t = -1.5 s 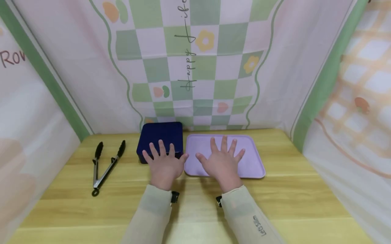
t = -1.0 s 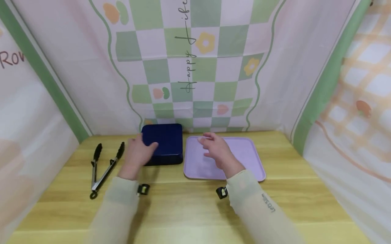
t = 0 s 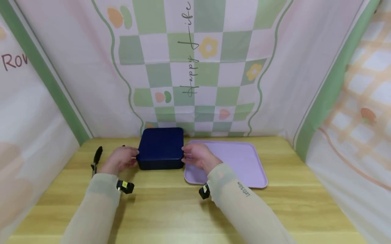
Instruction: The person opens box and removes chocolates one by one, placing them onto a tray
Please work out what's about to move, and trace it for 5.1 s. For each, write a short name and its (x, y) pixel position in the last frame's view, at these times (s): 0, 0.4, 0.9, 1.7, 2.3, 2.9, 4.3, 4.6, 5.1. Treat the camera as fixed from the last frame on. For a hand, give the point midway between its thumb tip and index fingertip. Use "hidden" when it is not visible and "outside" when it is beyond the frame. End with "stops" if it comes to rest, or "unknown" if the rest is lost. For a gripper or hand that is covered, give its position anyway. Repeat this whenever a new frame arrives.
dark blue box lid: (161, 144) (161, 143) (162, 144) (164, 154) (161, 167) (152, 199) (157, 195) stops
left hand: (146, 151) (146, 152) (147, 151) (147, 152) (143, 163) (134, 195) (147, 198) stops
right hand: (191, 148) (191, 148) (192, 150) (195, 152) (195, 165) (187, 190) (186, 199) (186, 199) (239, 181)

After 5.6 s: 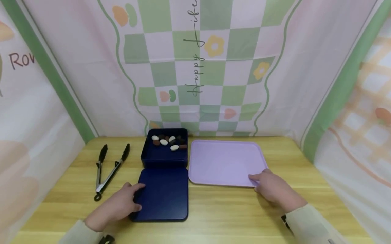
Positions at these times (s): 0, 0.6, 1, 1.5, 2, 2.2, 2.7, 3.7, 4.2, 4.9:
black and steel tongs: (108, 171) (108, 171) (108, 171) (108, 169) (109, 167) (109, 166) (102, 152) (89, 154) (90, 148) (137, 133)
left hand: (151, 197) (152, 196) (133, 166) (112, 171) (109, 172) (111, 178) (96, 153) (83, 146) (78, 144) (130, 126)

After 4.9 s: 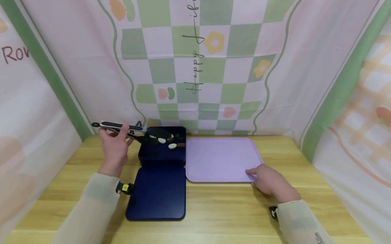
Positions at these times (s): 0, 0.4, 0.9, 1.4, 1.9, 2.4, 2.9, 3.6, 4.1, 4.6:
black and steel tongs: (133, 131) (145, 133) (150, 135) (152, 136) (148, 136) (144, 132) (165, 124) (189, 133) (188, 130) (190, 133)
white oval chocolate: (172, 146) (172, 146) (171, 148) (171, 149) (169, 149) (173, 141) (191, 134) (194, 144) stops
left hand: (127, 123) (143, 125) (152, 128) (156, 129) (149, 129) (142, 124) (163, 114) (198, 128) (197, 126) (201, 131)

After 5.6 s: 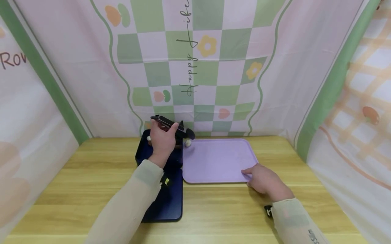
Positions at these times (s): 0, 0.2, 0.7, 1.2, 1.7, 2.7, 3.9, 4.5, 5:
black and steel tongs: (173, 127) (166, 125) (155, 126) (157, 133) (160, 135) (152, 134) (174, 127) (191, 132) (193, 134)
brown rectangular chocolate: (177, 146) (177, 146) (177, 146) (177, 146) (177, 148) (173, 146) (198, 134) (207, 141) (204, 144)
left hand: (179, 120) (171, 117) (160, 118) (163, 126) (167, 129) (156, 126) (177, 118) (198, 125) (202, 129)

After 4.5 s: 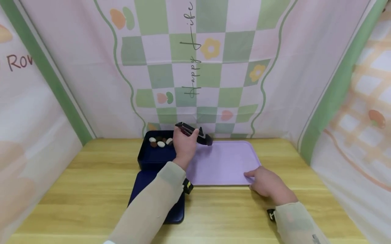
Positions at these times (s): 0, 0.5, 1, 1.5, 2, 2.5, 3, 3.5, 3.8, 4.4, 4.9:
black and steel tongs: (194, 134) (196, 136) (198, 135) (187, 129) (165, 125) (154, 130) (157, 133) (156, 133) (155, 135) (154, 135) (147, 137)
left hand: (201, 127) (205, 131) (205, 131) (194, 123) (169, 116) (160, 122) (162, 126) (163, 128) (162, 129) (160, 129) (150, 129)

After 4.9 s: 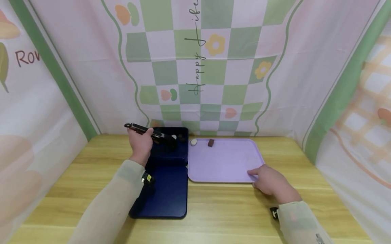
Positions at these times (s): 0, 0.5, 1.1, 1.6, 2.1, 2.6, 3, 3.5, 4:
black and steel tongs: (151, 134) (162, 127) (200, 131) (210, 137) (212, 135) (212, 136) (212, 136) (195, 117) (160, 111)
dark oval chocolate: (173, 142) (191, 132) (224, 137) (228, 143) stops
left hand: (153, 126) (161, 120) (200, 125) (212, 131) (216, 130) (217, 131) (216, 129) (195, 108) (166, 103)

